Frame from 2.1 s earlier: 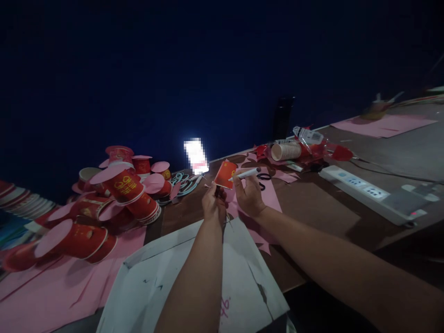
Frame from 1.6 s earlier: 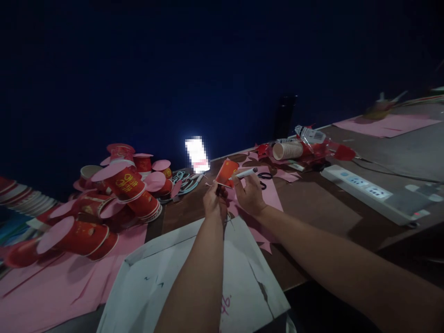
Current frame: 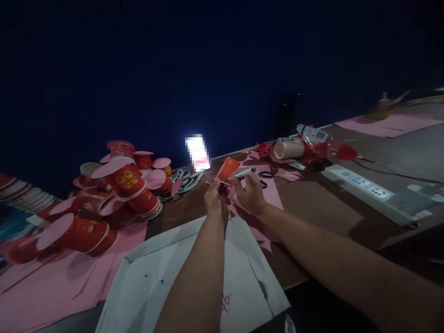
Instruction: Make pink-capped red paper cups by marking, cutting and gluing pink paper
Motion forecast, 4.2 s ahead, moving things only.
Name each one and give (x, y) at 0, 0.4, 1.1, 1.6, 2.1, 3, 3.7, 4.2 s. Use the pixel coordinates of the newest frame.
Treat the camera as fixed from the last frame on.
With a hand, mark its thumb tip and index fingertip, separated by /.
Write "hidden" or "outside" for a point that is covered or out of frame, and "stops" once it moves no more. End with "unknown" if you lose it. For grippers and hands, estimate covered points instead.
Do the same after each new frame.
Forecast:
left hand: (219, 178)/(219, 181) (219, 177)/(219, 181) (222, 178)/(221, 178) (224, 177)/(223, 178) (224, 176)/(224, 179) (227, 177)/(226, 179) stops

